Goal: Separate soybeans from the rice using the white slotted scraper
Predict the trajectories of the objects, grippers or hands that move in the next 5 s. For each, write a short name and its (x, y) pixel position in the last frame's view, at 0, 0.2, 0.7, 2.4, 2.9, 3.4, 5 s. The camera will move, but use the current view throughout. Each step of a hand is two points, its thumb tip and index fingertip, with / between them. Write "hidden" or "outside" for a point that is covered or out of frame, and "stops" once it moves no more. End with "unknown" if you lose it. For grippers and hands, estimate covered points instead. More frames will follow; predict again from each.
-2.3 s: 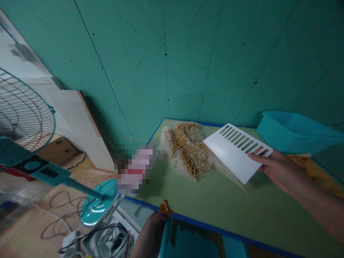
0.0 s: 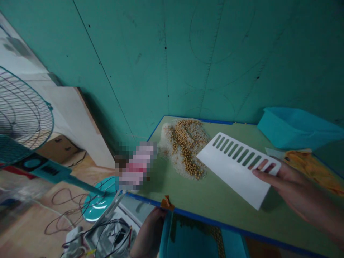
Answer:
white slotted scraper: (240, 168) (249, 167) (244, 180) (220, 169) (221, 176) (222, 179) (223, 180)
right hand: (253, 172)/(248, 165) (263, 171)/(258, 166) (257, 183)/(251, 176) (236, 166)/(233, 165) (236, 172)/(234, 172) (238, 176)/(235, 176) (241, 178)/(241, 178)

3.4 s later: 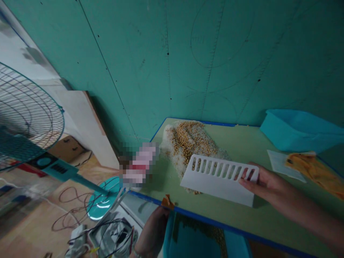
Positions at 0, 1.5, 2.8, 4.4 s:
white slotted scraper: (221, 180) (222, 180) (210, 188) (213, 194)
teal plastic tub with soybeans: (206, 239) (202, 240) (200, 241) (200, 251)
left hand: (168, 194)/(171, 195) (168, 204)/(162, 210) (160, 207)/(163, 200) (160, 204)/(158, 207)
right hand: (237, 177)/(234, 177) (239, 179)/(240, 179) (223, 182)/(219, 179) (228, 189)/(223, 185)

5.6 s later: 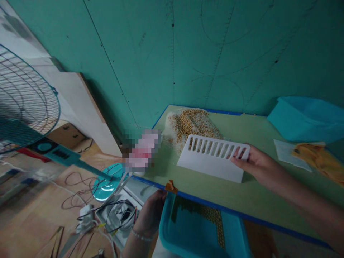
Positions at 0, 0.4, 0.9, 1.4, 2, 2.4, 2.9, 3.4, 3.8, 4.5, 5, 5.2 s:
white slotted scraper: (213, 158) (225, 146) (222, 154) (222, 156) (221, 159) stops
left hand: (168, 193)/(167, 194) (165, 192)/(169, 185) (165, 195)/(166, 187) (167, 192)/(170, 186) (167, 194)/(167, 194) (168, 194)/(165, 196) (170, 194)/(169, 195) (173, 195)/(175, 187) (174, 196)/(178, 190) unknown
right hand: (227, 157)/(229, 152) (237, 147)/(239, 140) (235, 152)/(238, 149) (236, 154)/(236, 149) (234, 157)/(233, 151) (234, 157)/(234, 150) (233, 157)/(233, 152) (235, 157)/(235, 152) stops

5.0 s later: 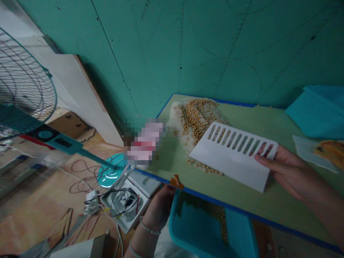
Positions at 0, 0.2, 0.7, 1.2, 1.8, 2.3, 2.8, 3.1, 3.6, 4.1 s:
white slotted scraper: (236, 154) (236, 154) (235, 157) (234, 158) (232, 159) (229, 164) (230, 165) (230, 166) (231, 163) (228, 168)
left hand: (177, 189)/(177, 188) (177, 189)/(177, 188) (177, 188)/(184, 183) (177, 188)/(182, 187) (177, 187)/(182, 186) (174, 192)/(175, 188) (175, 190)/(176, 191) (175, 190)/(176, 192) (174, 191)/(173, 192) (169, 190)/(173, 183)
right hand: (252, 155)/(250, 146) (254, 155)/(251, 146) (253, 156)/(251, 146) (253, 157)/(250, 147) (249, 158)/(246, 148) (248, 161)/(245, 153) (250, 162)/(246, 155) (251, 162)/(246, 154) (250, 160)/(245, 151) (250, 163)/(243, 156)

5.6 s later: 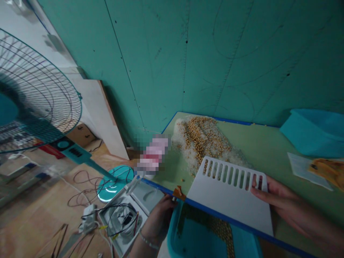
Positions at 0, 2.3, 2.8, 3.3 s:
white slotted scraper: (230, 193) (202, 156) (197, 163) (191, 169)
teal plastic tub with soybeans: (212, 234) (179, 223) (174, 220) hidden
left hand: (177, 205)/(181, 192) (152, 196)/(153, 188) (145, 191)/(145, 185) unknown
right hand: (250, 187)/(248, 184) (214, 152)/(212, 147) (207, 158)/(206, 154) (204, 165)/(203, 160)

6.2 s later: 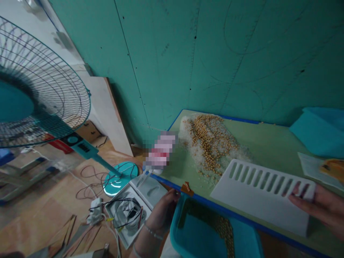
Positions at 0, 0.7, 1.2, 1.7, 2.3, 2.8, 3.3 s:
teal plastic tub with soybeans: (214, 231) (226, 230) (231, 233) (231, 231) (230, 231) stops
left hand: (181, 196)/(181, 194) (188, 192)/(191, 193) (192, 197)/(193, 202) (193, 197)/(194, 196) (191, 197)/(192, 198) (186, 188)/(191, 188) (185, 186)/(190, 186)

